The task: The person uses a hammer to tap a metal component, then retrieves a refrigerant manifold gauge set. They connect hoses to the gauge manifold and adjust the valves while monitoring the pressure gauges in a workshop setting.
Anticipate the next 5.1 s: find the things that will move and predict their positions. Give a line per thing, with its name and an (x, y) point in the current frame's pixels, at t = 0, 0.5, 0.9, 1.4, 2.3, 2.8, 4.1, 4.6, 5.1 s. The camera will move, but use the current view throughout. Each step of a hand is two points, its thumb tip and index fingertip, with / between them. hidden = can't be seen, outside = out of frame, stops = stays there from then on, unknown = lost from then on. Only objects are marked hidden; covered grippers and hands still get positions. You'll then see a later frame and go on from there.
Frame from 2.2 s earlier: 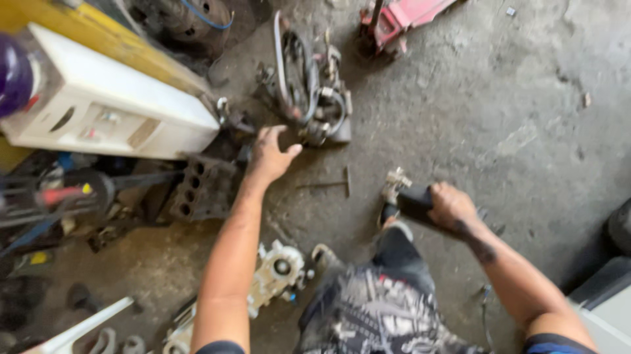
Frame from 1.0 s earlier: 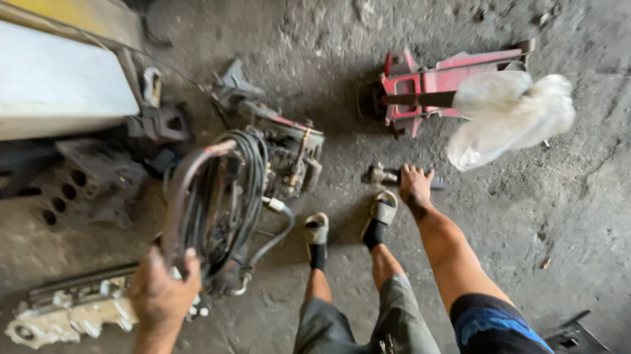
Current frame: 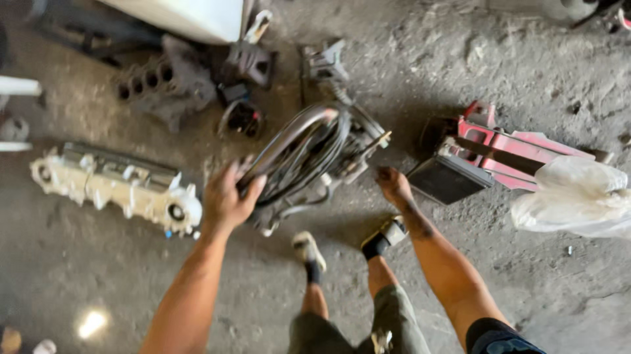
compressor cart with coiled cable: (315, 157) (287, 170) (306, 168) (320, 157) (311, 139) (313, 129) hidden hidden hidden
left hand: (262, 178)/(248, 160) (249, 148)/(255, 154) (299, 177)/(300, 172) (324, 158)/(321, 154) (363, 116)/(359, 95) (378, 106)/(369, 92) outside outside outside
right hand: (378, 174)/(378, 165) (342, 160)/(347, 154) (340, 107)/(345, 101) (340, 117)/(348, 118) (340, 104)/(345, 110) (339, 98)/(347, 103) outside outside outside

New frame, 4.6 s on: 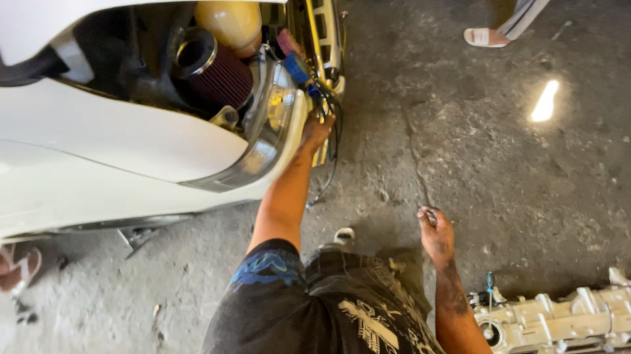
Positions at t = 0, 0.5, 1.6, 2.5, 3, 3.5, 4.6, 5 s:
manifold gauge set with red and blue dials: (299, 67) (285, 99) (349, 94) outside hidden outside outside outside
yellow refrigerant hose: (324, 87) (353, 100) (414, 47) outside outside outside outside outside
black refrigerant hose with coupler: (338, 138) hidden (375, 138) (463, 298) outside outside outside outside
left hand: (334, 116)/(320, 107) (303, 102)/(298, 105) (369, 104)/(354, 101) outside unknown
right hand: (421, 215)/(424, 210) (432, 204)/(432, 203) (439, 108)/(430, 106) (434, 133)/(440, 127) (371, 166)/(372, 168) (279, 272)/(249, 273) outside outside

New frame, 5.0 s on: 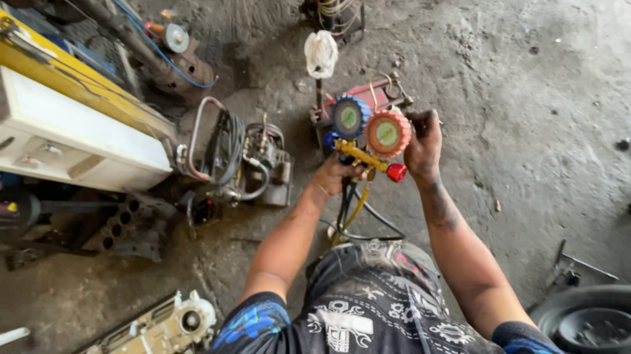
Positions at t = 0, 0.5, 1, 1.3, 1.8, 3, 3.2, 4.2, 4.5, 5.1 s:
manifold gauge set with red and blue dials: (366, 141) (326, 132) (317, 160) (315, 187) (314, 207) (333, 188) (339, 180) (340, 145) (336, 145) (339, 121)
yellow refrigerant hose: (355, 211) (338, 199) (359, 216) (376, 242) (371, 264) (371, 248) (379, 239) (348, 227) (349, 179) (358, 147)
black refrigerant hose with coupler: (375, 237) (362, 198) (378, 188) (393, 207) (398, 221) (400, 220) (409, 208) (385, 165) (372, 171) (365, 148)
left hand: (361, 176)/(366, 160) (327, 162)/(331, 144) (335, 184)/(323, 166) (330, 215)/(329, 193) (326, 236)/(323, 215) (338, 216)/(341, 198) (347, 205)/(347, 191) (351, 155)/(346, 151) (347, 156)/(340, 151) (342, 128)/(344, 126)
right hand: (410, 122)/(410, 121) (361, 104)/(359, 104) (333, 108)/(330, 108) (336, 130)/(335, 137) (336, 162)/(332, 153) (351, 150)/(346, 142) (360, 138)/(356, 133) (365, 110)/(364, 110) (359, 110)/(359, 111) (360, 116)/(357, 115)

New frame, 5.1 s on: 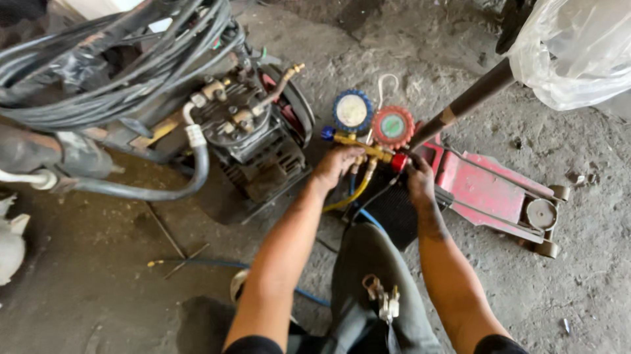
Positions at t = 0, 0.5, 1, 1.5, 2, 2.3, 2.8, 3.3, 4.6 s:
yellow refrigerant hose: (350, 199) (363, 204) (361, 210) (286, 269) (299, 240) (298, 244) (298, 245) (298, 247) (292, 255)
black refrigerant hose with coupler: (360, 209) (357, 234) (370, 208) (369, 211) (364, 226) (365, 222) (366, 218) (368, 219) (372, 217)
right hand: (408, 159)/(406, 153) (386, 180)/(382, 178) (410, 168)/(414, 160) (398, 167)/(405, 158) (405, 160)/(408, 159) (408, 161)/(418, 147) (431, 159)/(421, 162) (428, 159)/(425, 155) (426, 163)/(418, 166)

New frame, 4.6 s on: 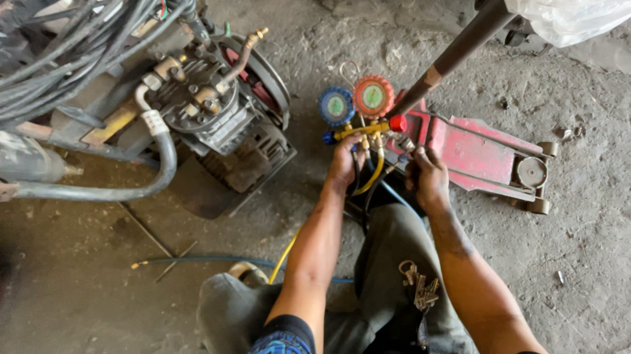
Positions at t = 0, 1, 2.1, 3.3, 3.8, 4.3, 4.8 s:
manifold gauge set with red and blue dials: (361, 113) (195, 125) (122, 158) (153, 151) (163, 152) (169, 160) (170, 136)
yellow refrigerant hose: (286, 254) (165, 352) outside outside outside outside outside
black refrigerant hose with coupler: (366, 211) (265, 298) (223, 313) (238, 297) (225, 305) (218, 327) (243, 295)
left hand: (357, 135)/(366, 131) (226, 174)/(215, 152) (160, 196)/(167, 180) (181, 194)/(183, 165) (96, 198)/(119, 171) (108, 212)/(124, 190) (163, 182)/(153, 164)
right hand: (418, 152)/(410, 156) (280, 109)/(260, 144) (171, 102)/(193, 124) (144, 113)/(152, 101) (180, 97)/(169, 98) (189, 90)/(187, 88) (230, 92)/(188, 101)

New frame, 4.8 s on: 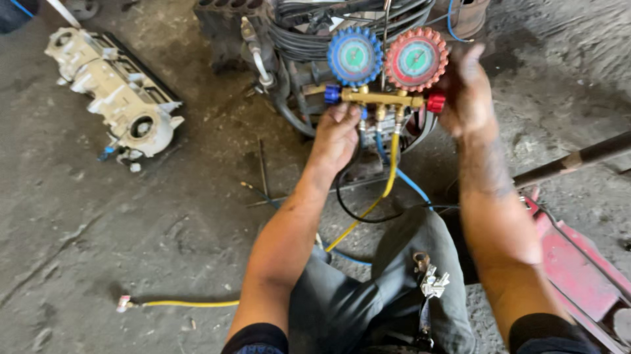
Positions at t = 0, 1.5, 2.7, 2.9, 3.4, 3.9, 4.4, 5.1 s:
manifold gauge set with red and blue dials: (386, 77) (351, 97) (317, 91) (353, 88) (417, 77) (426, 66) stops
yellow refrigerant hose: (350, 229) (368, 217) (336, 227) stops
black refrigerant hose with coupler: (370, 220) (379, 222) (351, 209) (358, 214) (392, 213) (390, 200) (404, 192) (399, 194)
left hand: (358, 108)/(356, 94) (335, 117)/(341, 107) (291, 105)/(313, 102) (323, 106)/(347, 104) (374, 106)/(374, 101) (369, 94)/(370, 81) (376, 87)/(384, 95) (380, 88)/(386, 91)
right hand: (478, 49)/(435, 50) (376, 130)/(369, 131) (362, 203)/(363, 203) (403, 150)/(402, 146) (463, 90)/(448, 70) (483, 64)/(479, 52) (487, 51)/(482, 41) (480, 56)/(476, 46)

